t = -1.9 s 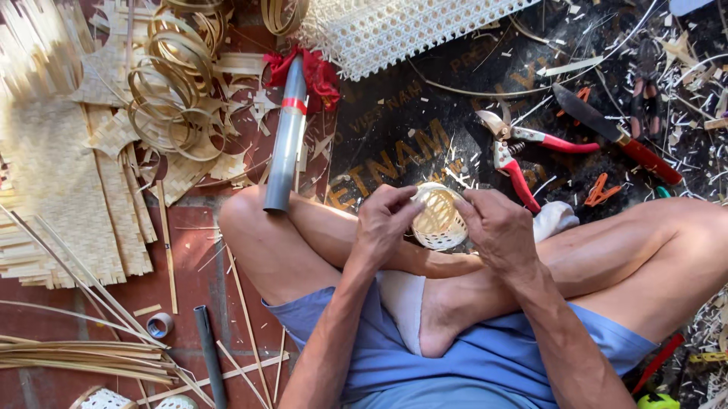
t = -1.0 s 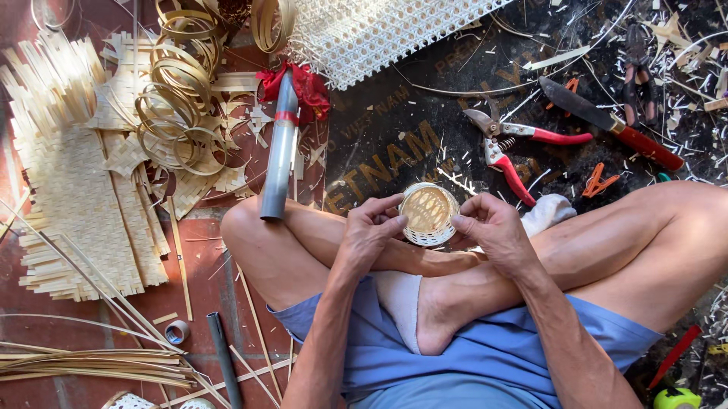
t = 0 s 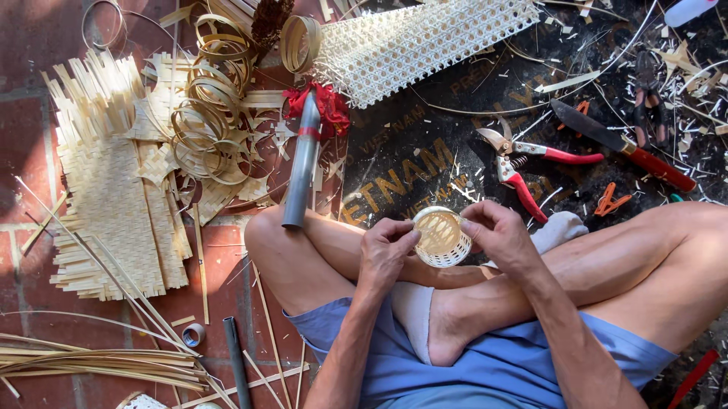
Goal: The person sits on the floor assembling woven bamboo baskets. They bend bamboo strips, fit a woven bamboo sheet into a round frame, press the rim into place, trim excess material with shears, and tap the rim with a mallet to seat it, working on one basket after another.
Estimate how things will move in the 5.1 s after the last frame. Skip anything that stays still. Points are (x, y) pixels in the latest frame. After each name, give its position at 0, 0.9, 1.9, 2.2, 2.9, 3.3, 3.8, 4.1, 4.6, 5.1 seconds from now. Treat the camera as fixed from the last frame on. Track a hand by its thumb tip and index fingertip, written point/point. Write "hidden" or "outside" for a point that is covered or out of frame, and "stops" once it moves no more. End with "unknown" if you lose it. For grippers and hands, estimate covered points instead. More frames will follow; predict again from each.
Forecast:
short thin bamboo strip: hidden hidden hidden hidden hidden (524, 150) (447, 182) (400, 201) (321, 234) (320, 240)
dark-handled pliers: (648, 100) (648, 100) (648, 100) (648, 100) (648, 100) (648, 100) (648, 100) (647, 116) (584, 130) (418, 245)
gray tube-handled tool with red tape: (303, 162) (286, 129) (297, 178) (270, 175) (266, 167) stops
left hand: (417, 233)/(416, 224) (266, 149)/(266, 140) (336, 185)/(334, 193) (319, 172)/(312, 170) (321, 170)/(314, 153) (315, 121)/(313, 92) (374, 202)/(380, 188) (363, 215)/(371, 219) (390, 213)/(399, 205) (394, 235)/(400, 233)
right hand: (461, 225)/(461, 217) (473, 191)/(477, 181) (516, 169)/(514, 166) (516, 181)/(516, 178) (504, 174)/(505, 172) (530, 170)/(539, 160) (509, 179)/(534, 140) (598, 129)/(620, 117) (579, 154)/(576, 149) (460, 250)/(463, 244)

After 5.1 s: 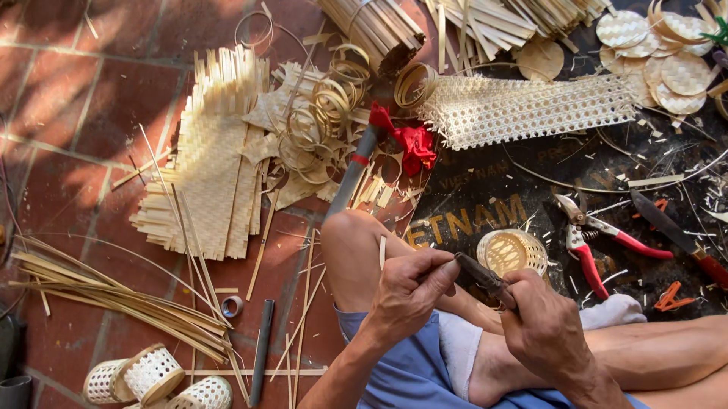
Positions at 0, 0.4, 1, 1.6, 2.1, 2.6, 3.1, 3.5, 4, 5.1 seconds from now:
small woven bamboo basket: (512, 254) (512, 254) (512, 254) (512, 254) (512, 254) (512, 254) (512, 254) (512, 254) (512, 254) (491, 258)
short thin bamboo strip: (382, 252) (382, 255) (383, 256) (459, 231) (488, 278) (483, 290) (472, 288) (456, 275) (439, 264) (495, 233)
dark-handled pliers: (487, 281) (478, 317) (487, 311) (502, 297) (533, 302) (509, 318) (500, 316) (517, 310) (721, 191) outside
left hand: (453, 268)/(457, 268) (443, 294)/(443, 298) (456, 293)/(453, 295) (323, 226)/(334, 212) (484, 287)/(489, 276) (479, 298)/(482, 296) (469, 301)/(461, 298) (457, 281)/(457, 272) (308, 251)/(342, 255) (481, 235)/(489, 225)
right hand: (504, 303)/(510, 298) (503, 365)/(507, 357) (498, 353)/(500, 346) (503, 324)/(495, 307) (529, 319)/(544, 302) (510, 356)/(516, 351) (500, 348)/(510, 346) (519, 326)/(514, 311) (702, 216)/(720, 213) (507, 241)/(518, 250)

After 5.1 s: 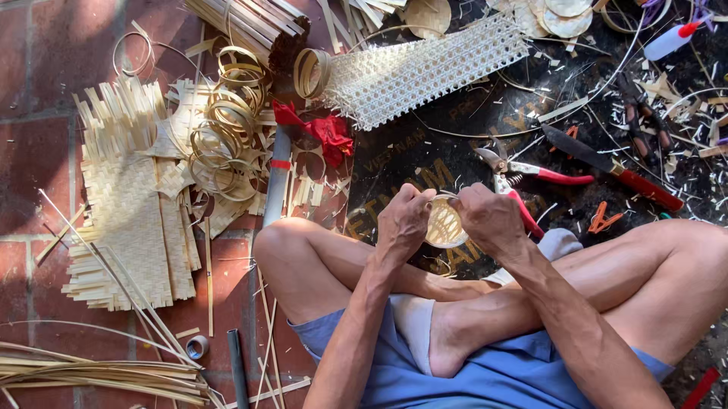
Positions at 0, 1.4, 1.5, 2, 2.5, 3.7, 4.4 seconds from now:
small woven bamboo basket: (444, 223) (428, 247) (427, 249) (443, 262) (432, 219) stops
short thin bamboo strip: (441, 198) (483, 268) (484, 265) (520, 304) (554, 288) (450, 270) (436, 257)
left hand: (428, 204)/(433, 192) (441, 296)/(449, 277) (448, 301)/(453, 279) (449, 260)/(449, 252) (416, 198)/(411, 199) (395, 316)/(402, 306) (420, 267)/(427, 248)
right hand: (454, 202)/(467, 207) (483, 274)/(481, 257) (485, 274)/(481, 257) (484, 256)/(476, 249) (544, 206)/(535, 192) (519, 285)/(504, 281) (458, 277)/(448, 258)

